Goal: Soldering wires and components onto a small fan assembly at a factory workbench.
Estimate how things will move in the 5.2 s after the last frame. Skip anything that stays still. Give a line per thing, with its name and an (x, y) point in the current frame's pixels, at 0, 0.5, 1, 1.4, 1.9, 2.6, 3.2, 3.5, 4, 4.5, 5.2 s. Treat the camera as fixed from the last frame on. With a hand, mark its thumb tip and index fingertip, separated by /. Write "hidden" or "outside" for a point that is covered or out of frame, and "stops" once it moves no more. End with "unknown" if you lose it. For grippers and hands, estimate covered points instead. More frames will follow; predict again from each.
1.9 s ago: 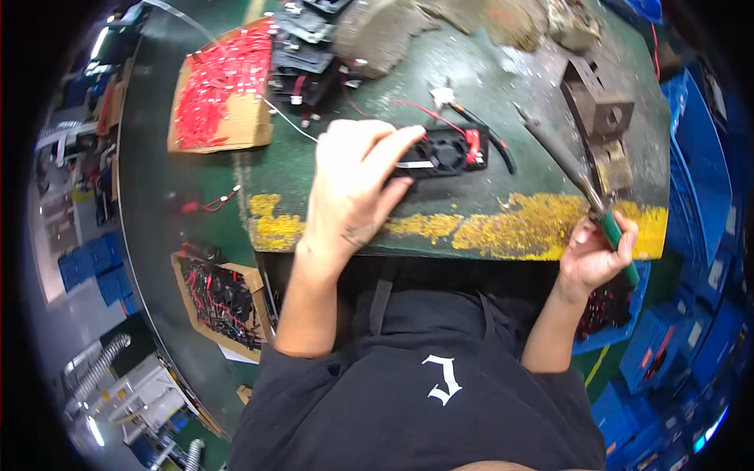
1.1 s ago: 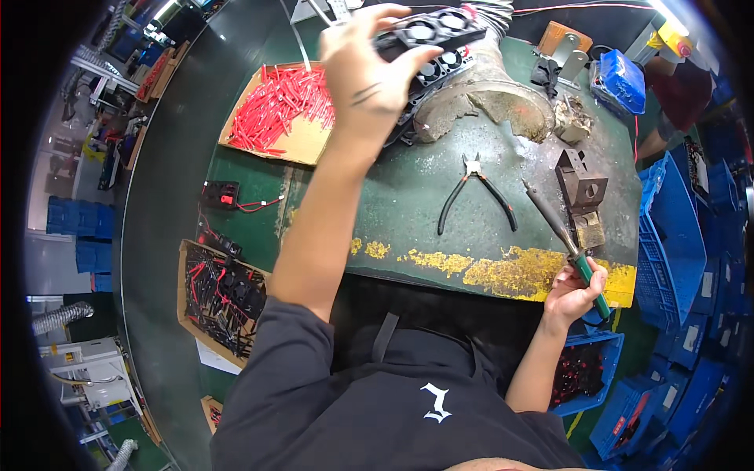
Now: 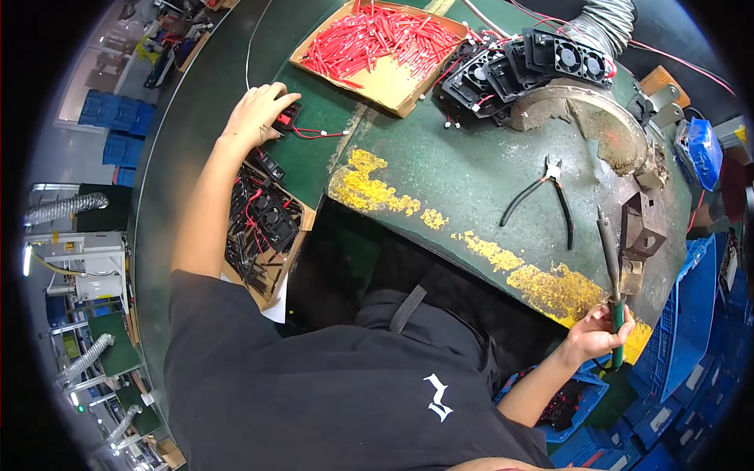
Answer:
black dual-fan assembly: (283, 115) (366, 103) (553, 199) (518, 201) (525, 206) (536, 202) (539, 206) (547, 212) stops
green-handled soldering iron: (614, 280) (611, 281) (612, 284) (610, 287) (619, 281) (628, 283) (624, 289) (612, 316) (584, 306) (588, 308) (590, 307)
long silver solder wire: (247, 73) (323, 68) (499, 98) (484, 49) (457, 72) (468, 105) (467, 117) (486, 133) (481, 136) (479, 149) (493, 154)
left hand: (277, 132)/(291, 99) (353, 128)/(360, 61) (528, 222)/(544, 151) (505, 193)/(542, 169) (551, 188)/(561, 185) (525, 212)/(548, 190) (527, 218)/(547, 194) (533, 217)/(548, 203) (510, 202)/(546, 198) (520, 210)/(546, 209) (535, 213)/(555, 212)
right hand: (632, 327)/(623, 308) (630, 327)/(623, 305) (627, 329)/(621, 309) (627, 330)/(621, 309) (628, 327)/(624, 306) (631, 339)/(629, 312) (630, 346)/(627, 319) (626, 370)/(627, 348) (607, 359)/(608, 337) (612, 355)/(613, 334) (614, 352)/(613, 333)

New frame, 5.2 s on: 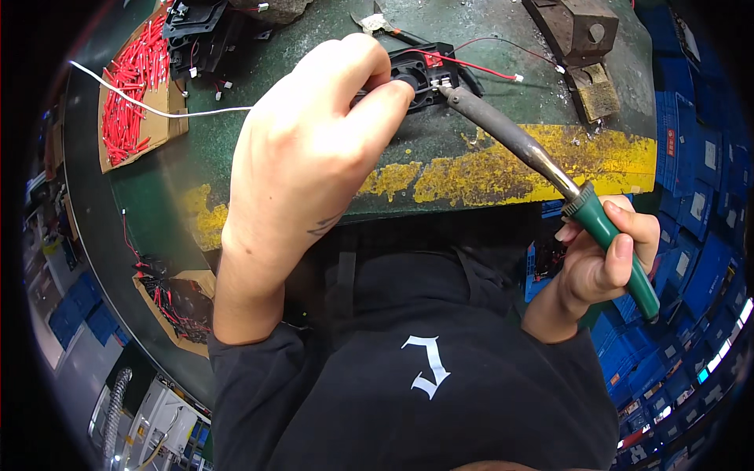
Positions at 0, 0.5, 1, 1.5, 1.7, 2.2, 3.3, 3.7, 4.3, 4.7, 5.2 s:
green-handled soldering iron: (557, 177) (559, 181) (558, 180) (556, 178) (557, 177) (562, 176) (563, 174) (566, 176) (571, 178) (574, 180) (551, 126)
long silver solder wire: (230, 110) (247, 111) (253, 100) (258, 98) (256, 98) (245, 98) (267, 82) (275, 81) (267, 85) (213, 142) (130, 198)
left hand: (369, 107)/(395, 84) (384, 102)/(411, 78) (419, 95)/(451, 81) (409, 93)/(442, 78) (408, 85)/(443, 72) (399, 82)/(437, 64) (406, 92)/(439, 81) (410, 93)/(444, 82) (406, 89)/(438, 76) (347, 101)/(366, 81) (236, 188)/(230, 182)

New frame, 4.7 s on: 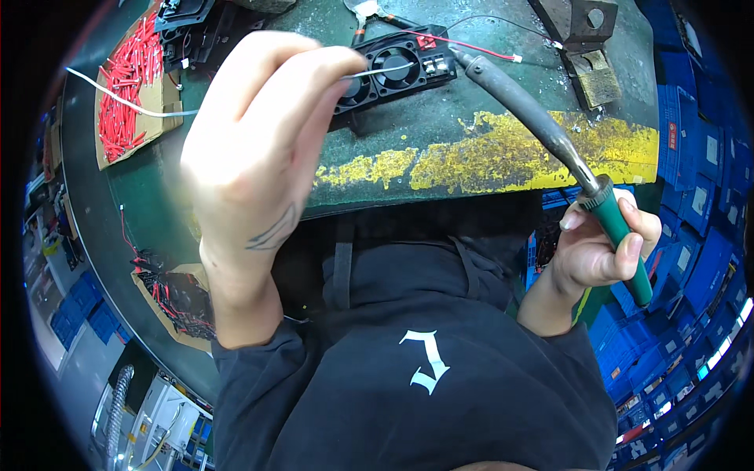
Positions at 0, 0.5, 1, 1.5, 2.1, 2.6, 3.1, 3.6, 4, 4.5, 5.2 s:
green-handled soldering iron: (575, 165) (552, 111) (550, 91) (556, 99) (561, 128) (556, 162) stops
long silver solder wire: (191, 113) (122, 186) (87, 215) (93, 168) stops
short red wire: hidden hidden hidden hidden (201, 77) (395, 88) (411, 73) (418, 82) stops
left hand: (338, 81)/(357, 60) (230, 176)/(223, 169) (146, 191)/(137, 175) (149, 61)/(142, 66) (198, 117)/(193, 96) (389, 97)/(390, 67) (403, 83)/(400, 59) (413, 87)/(414, 67) (412, 85)/(415, 65) (413, 83)/(416, 63) (416, 82)/(420, 61)
right hand: (641, 244)/(628, 201) (626, 168)/(599, 138) (622, 148)/(594, 122) (619, 149)/(591, 121) (630, 192)/(609, 160) (622, 217)/(607, 183) stops

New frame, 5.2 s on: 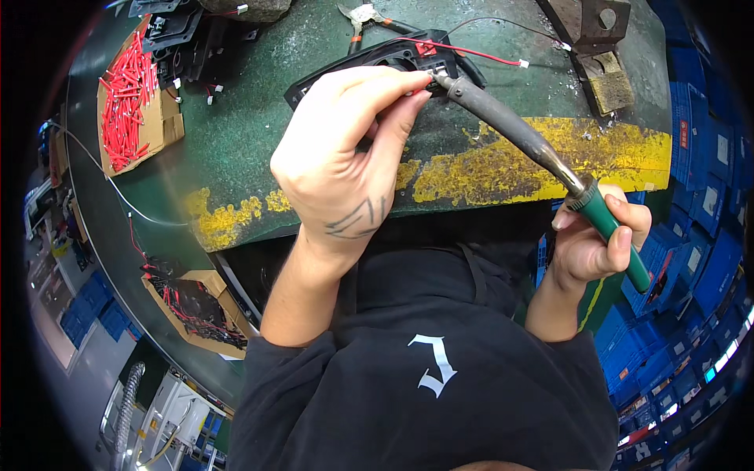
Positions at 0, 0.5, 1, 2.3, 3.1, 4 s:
green-handled soldering iron: (562, 171) (570, 164) (578, 158) (593, 113) (622, 111) (611, 98)
left hand: (414, 95)/(417, 74) (425, 97)/(424, 80) (420, 91)/(426, 74) (424, 99)/(417, 60) (424, 3)/(395, 6) (326, 46)/(320, 39)

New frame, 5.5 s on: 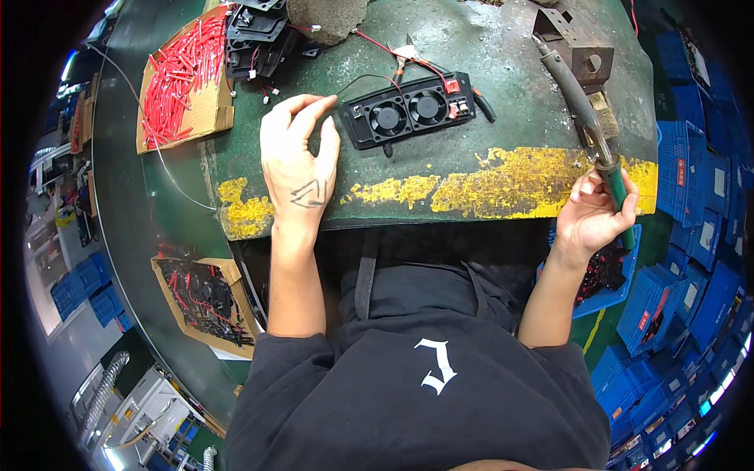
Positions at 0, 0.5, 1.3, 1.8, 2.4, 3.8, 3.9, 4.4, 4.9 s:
green-handled soldering iron: (596, 135) (597, 137) (593, 141) (594, 141) (591, 142) (588, 141) (588, 141) (578, 149) (581, 159)
short red wire: (452, 112) (452, 112) (458, 91) (453, 101) stops
left hand: (329, 123)/(331, 101) (428, 140)/(433, 123) (460, 102)/(451, 90) (456, 104)/(451, 91) (457, 105)/(451, 90) (458, 102)/(447, 98) (458, 101)/(447, 96) (223, 195)/(234, 159) (195, 212)/(196, 188)

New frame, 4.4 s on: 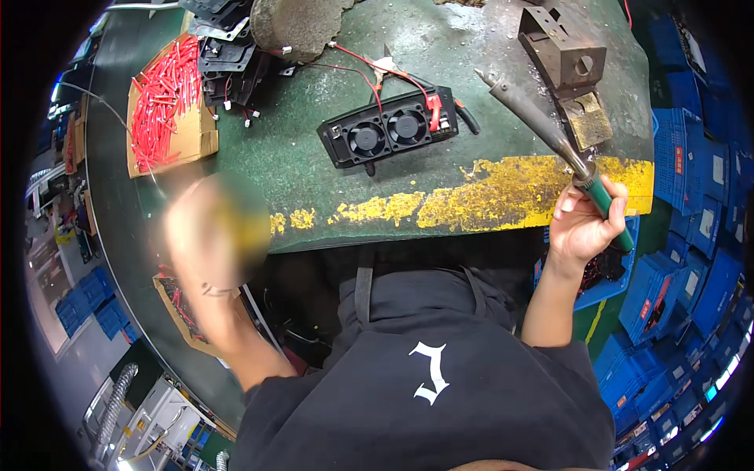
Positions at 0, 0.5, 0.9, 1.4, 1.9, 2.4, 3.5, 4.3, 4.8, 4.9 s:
green-handled soldering iron: (568, 153) (571, 162) (574, 166) (559, 164) (557, 168) stops
long silver solder wire: (139, 151) (139, 151) (151, 155) (231, 112) (265, 94) (270, 92) (275, 82) stops
left hand: (214, 222)/(221, 188) (190, 238)/(188, 216) (184, 220)/(184, 205) (343, 141)/(357, 104) (383, 121)/(389, 99) (389, 115)/(394, 95) (393, 108)/(402, 87) stops

